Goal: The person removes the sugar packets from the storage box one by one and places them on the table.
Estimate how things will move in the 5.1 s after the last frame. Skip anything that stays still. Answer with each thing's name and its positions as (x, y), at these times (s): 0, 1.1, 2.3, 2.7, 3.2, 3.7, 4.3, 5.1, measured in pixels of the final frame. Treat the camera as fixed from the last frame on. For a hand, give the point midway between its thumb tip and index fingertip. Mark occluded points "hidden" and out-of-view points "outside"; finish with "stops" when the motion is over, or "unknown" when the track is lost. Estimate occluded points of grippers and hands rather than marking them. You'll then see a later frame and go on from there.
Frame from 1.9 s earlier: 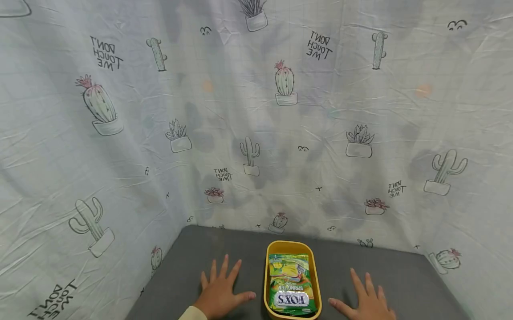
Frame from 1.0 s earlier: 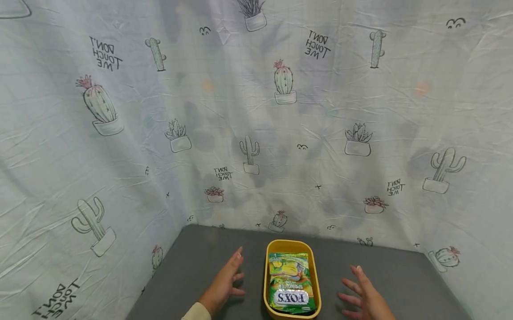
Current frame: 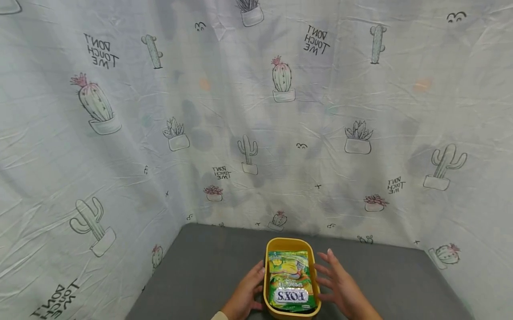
green Fox's candy packet: (290, 281) (290, 290) (288, 283) (289, 283) (291, 281) (299, 272) (311, 266) (332, 263)
left hand: (260, 267) (265, 291) stops
right hand: (324, 257) (313, 262) (299, 275) (300, 277) (303, 276) (314, 269) (325, 267) (348, 266)

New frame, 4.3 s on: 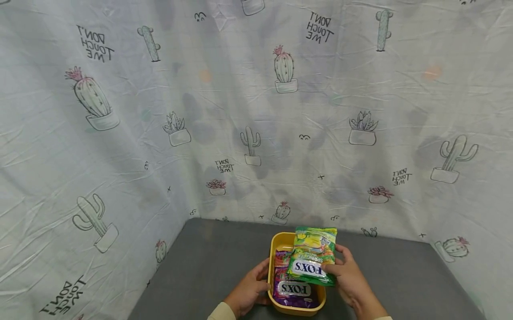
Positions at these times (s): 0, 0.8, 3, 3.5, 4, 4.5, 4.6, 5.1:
green Fox's candy packet: (313, 256) (334, 254) (364, 291) stops
right hand: (327, 257) (349, 257) (386, 300) unknown

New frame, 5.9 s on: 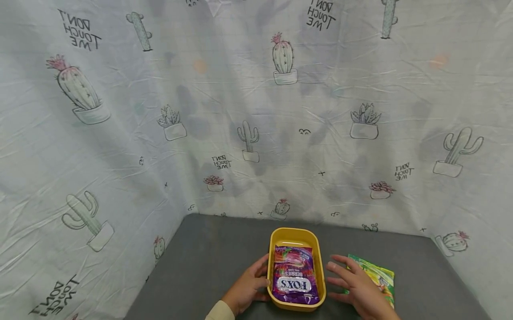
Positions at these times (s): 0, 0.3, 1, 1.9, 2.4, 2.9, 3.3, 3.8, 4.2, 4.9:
right hand: (332, 260) (326, 260) (316, 259) (305, 258) (309, 257) (304, 258) (301, 258) (298, 261) (298, 262) (303, 258)

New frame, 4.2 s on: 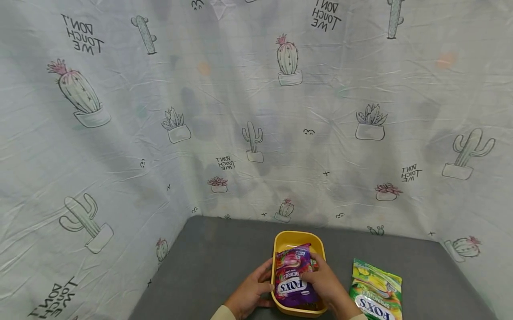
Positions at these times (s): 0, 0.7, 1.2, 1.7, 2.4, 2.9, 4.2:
purple Fox's candy packet: (294, 276) (298, 271) (302, 267) (308, 264) (330, 261) (348, 264) (378, 284)
right hand: (302, 266) (308, 262) (313, 259) (320, 258) (347, 256) (367, 261) (399, 282)

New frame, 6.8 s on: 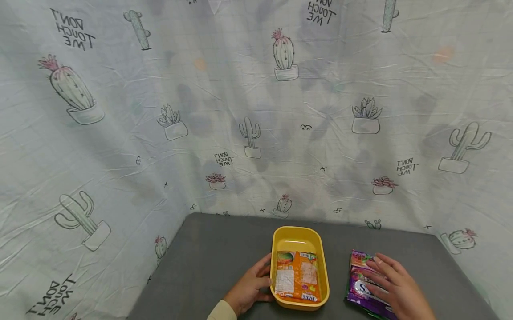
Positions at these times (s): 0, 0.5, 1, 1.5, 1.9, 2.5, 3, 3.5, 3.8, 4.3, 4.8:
right hand: (379, 258) (352, 250) (333, 247) (321, 248) (312, 254) (308, 257) (305, 259) (304, 261) (305, 261) (303, 261) (298, 261)

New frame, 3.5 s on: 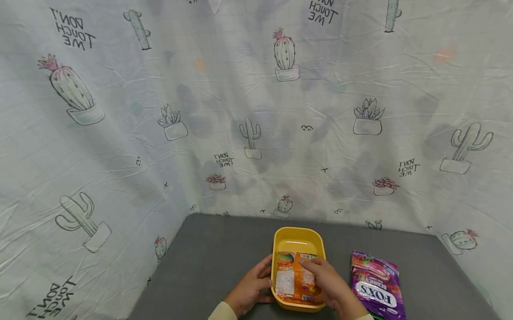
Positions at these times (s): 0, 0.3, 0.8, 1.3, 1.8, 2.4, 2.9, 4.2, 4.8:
orange Fox's candy packet: (297, 277) (296, 277) (296, 277) (295, 276) (296, 276) (296, 276) (295, 274) (312, 259) (322, 252)
right hand: (305, 262) (306, 262) (304, 262) (299, 262) (305, 263) (307, 268) (307, 269) (324, 247) (335, 242)

